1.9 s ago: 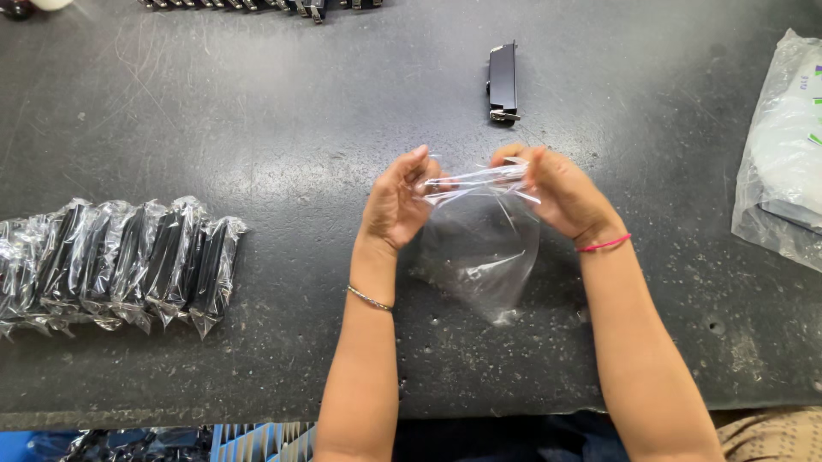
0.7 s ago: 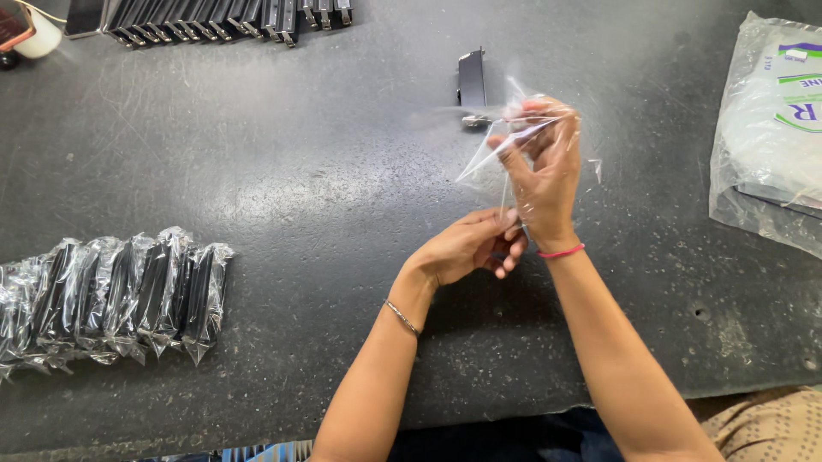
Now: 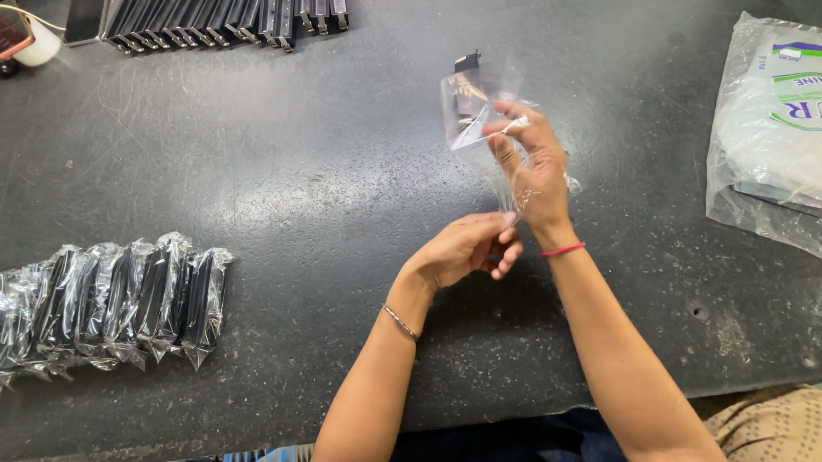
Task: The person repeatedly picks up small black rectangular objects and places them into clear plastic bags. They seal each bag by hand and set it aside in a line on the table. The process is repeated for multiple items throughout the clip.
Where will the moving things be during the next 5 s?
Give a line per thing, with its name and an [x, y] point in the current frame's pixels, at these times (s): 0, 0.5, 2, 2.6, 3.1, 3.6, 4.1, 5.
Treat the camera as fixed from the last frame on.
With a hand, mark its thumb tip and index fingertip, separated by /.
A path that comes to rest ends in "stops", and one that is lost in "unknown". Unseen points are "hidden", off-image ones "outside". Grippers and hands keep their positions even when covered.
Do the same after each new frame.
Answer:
small clear plastic bag: [501, 139] [516, 175] [385, 184] [389, 175] [393, 174] [384, 199] [383, 199] [393, 177]
black rectangular part with metal ends: [469, 90] [469, 90] [469, 90] [477, 88] [520, 136] [489, 193] [494, 186] [416, 178]
left hand: [508, 213]/[499, 240] [511, 243]/[504, 268] [447, 217]/[435, 155] [438, 178]/[439, 158] [449, 174]/[446, 155] [434, 178]/[435, 162] [430, 176]/[433, 163] [463, 181]/[464, 160]
right hand: [490, 145]/[489, 134] [457, 170]/[476, 133] [447, 227]/[436, 170] [491, 116]/[505, 104] [565, 132]/[557, 141] [538, 158]/[537, 171] [538, 156]/[538, 169] [461, 195]/[459, 190]

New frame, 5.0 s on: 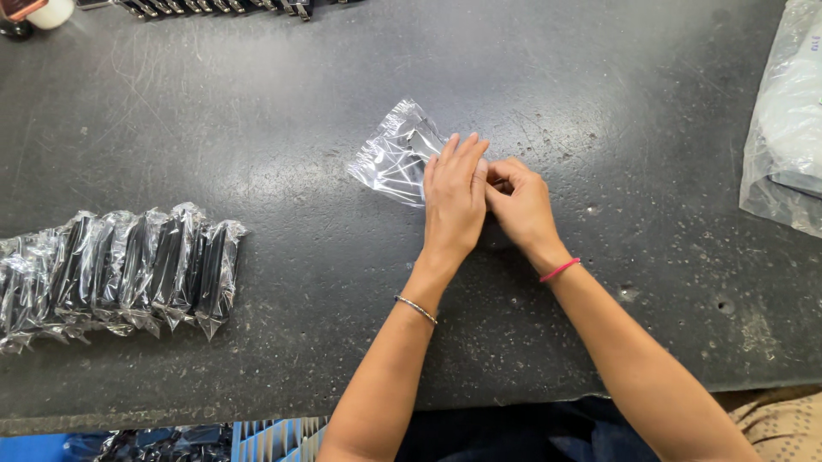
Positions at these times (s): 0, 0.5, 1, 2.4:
small clear plastic bag: [408, 157] [413, 149] [417, 157] [462, 160]
black rectangular part with metal ends: [434, 157] [413, 149] [414, 152] [459, 159]
left hand: [481, 163]/[482, 142] [477, 157]/[479, 134] [369, 142]/[367, 120] [447, 167]/[397, 138]
right hand: [477, 178]/[475, 172] [469, 212]/[454, 190] [454, 196]/[456, 190] [496, 186]/[494, 171]

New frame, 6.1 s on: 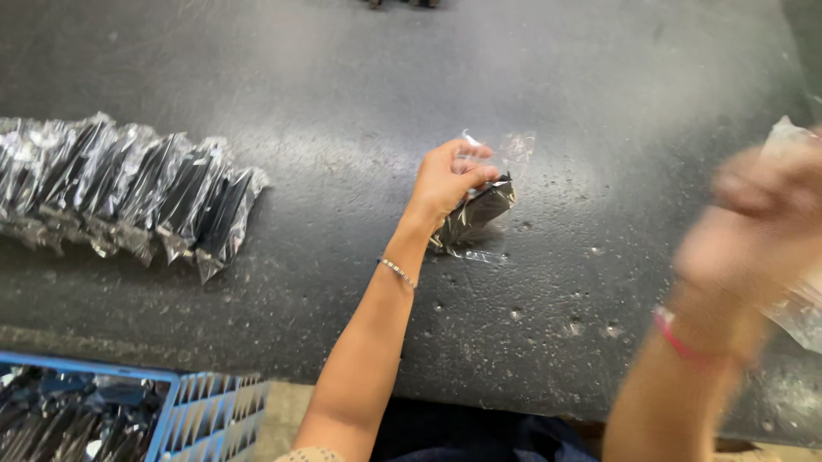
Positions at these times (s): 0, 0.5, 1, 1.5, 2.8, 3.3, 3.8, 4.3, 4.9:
small clear plastic bag: [480, 203] [473, 205] [482, 185] [461, 218] [464, 224] [470, 183] [468, 184] [475, 187] [481, 190]
black rectangular part with metal ends: [477, 212] [473, 207] [490, 195] [459, 221] [461, 223] [467, 186] [466, 187] [471, 189] [476, 193]
left hand: [490, 174]/[486, 156] [481, 155]/[473, 151] [479, 199]/[464, 167] [467, 170]/[461, 164] [483, 197]/[483, 163] [477, 186]/[468, 155] [471, 180]/[459, 163] [478, 188]/[482, 171] [477, 197]/[483, 176]

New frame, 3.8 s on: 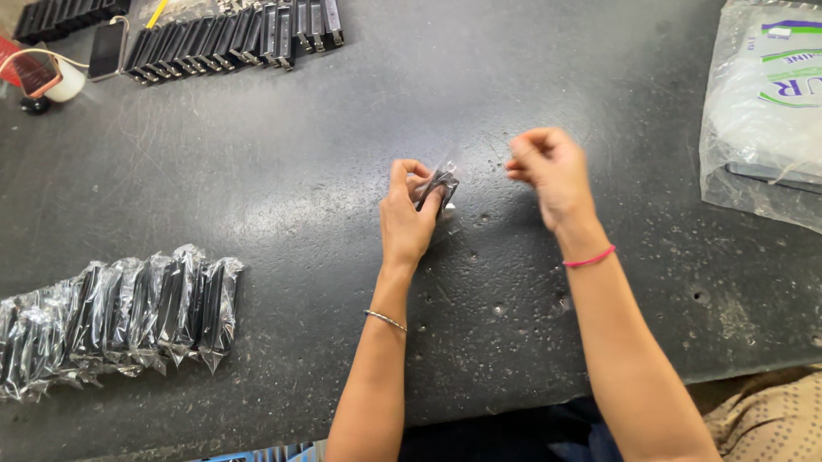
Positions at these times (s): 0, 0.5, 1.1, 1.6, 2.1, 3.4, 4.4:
small clear plastic bag: [439, 189] [446, 189] [453, 190] [454, 189] [458, 189] stops
black rectangular part with metal ends: [438, 193] [443, 193] [449, 195] [451, 191] [457, 192] stops
left hand: [440, 184]/[423, 173] [449, 190]/[445, 172] [451, 198]/[447, 177] [448, 195]/[454, 170] [452, 195]/[459, 170] [452, 194]/[452, 173] [459, 199]/[457, 174]
right hand: [515, 141]/[518, 141] [466, 181]/[460, 167] [472, 175]/[460, 165] [469, 168]/[464, 170] [485, 160]/[467, 172] [470, 175]/[458, 169] [473, 182]/[458, 178]

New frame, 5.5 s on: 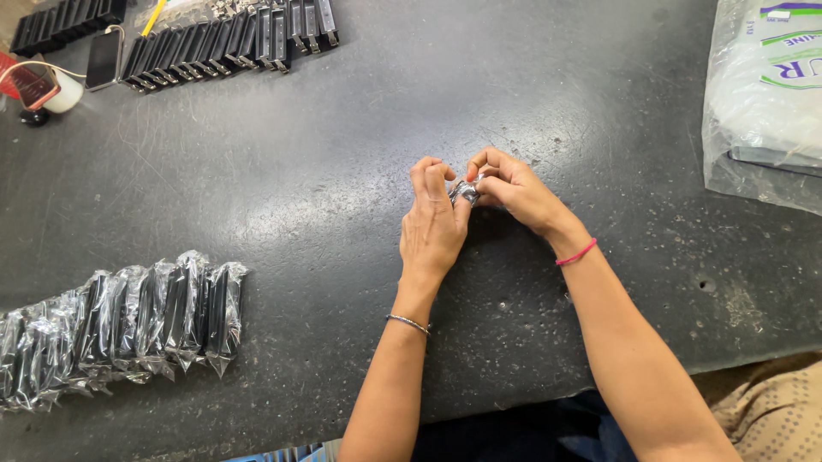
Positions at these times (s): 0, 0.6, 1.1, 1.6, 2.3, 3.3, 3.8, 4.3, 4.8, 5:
small clear plastic bag: [464, 193] [462, 192] [460, 189] [457, 191] [453, 192] [433, 183] [451, 165] [454, 197] [258, 235] [244, 250]
black rectangular part with metal ends: [462, 194] [461, 194] [459, 191] [456, 194] [452, 194] [432, 186] [453, 167] [455, 198] [259, 236] [245, 251]
left hand: [464, 194]/[445, 174] [463, 193]/[445, 172] [461, 194]/[443, 169] [461, 193]/[440, 172] [461, 193]/[434, 171] [437, 181]/[414, 168] [453, 160]/[434, 138] [459, 179]/[456, 155] [258, 206]/[251, 195] [244, 220]/[234, 209]
right hand: [479, 184]/[469, 179] [475, 181]/[471, 177] [470, 178]/[470, 169] [472, 178]/[474, 176] [469, 178]/[471, 178] [446, 179]/[443, 171] [471, 148]/[462, 140] [475, 154]/[467, 146] [480, 152]/[472, 144] [484, 151]/[476, 143]

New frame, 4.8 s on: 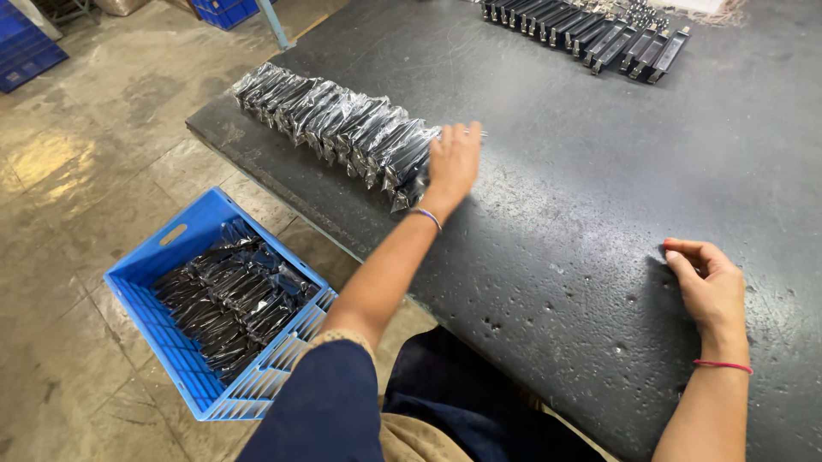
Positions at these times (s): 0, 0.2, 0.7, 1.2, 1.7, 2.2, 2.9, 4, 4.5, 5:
small clear plastic bag: [460, 160] [441, 161] [434, 165] [431, 165] [432, 176] [432, 176] hidden hidden hidden hidden
black rectangular part with metal ends: [460, 162] [441, 163] [434, 166] [431, 166] [432, 177] [432, 177] hidden hidden hidden hidden
left hand: [472, 144]/[475, 133] [454, 145]/[456, 132] [455, 151]/[461, 134] [455, 165]/[459, 134] [507, 168]/[500, 114] [692, 248]/[675, 215] [632, 227]/[635, 218] [617, 231]/[622, 228] stops
right hand: [672, 253]/[670, 242] [677, 256]/[675, 245] [679, 258]/[677, 246] [681, 258]/[679, 246] [677, 257]/[673, 246] [690, 267]/[691, 258] [662, 316]/[663, 303] outside outside outside

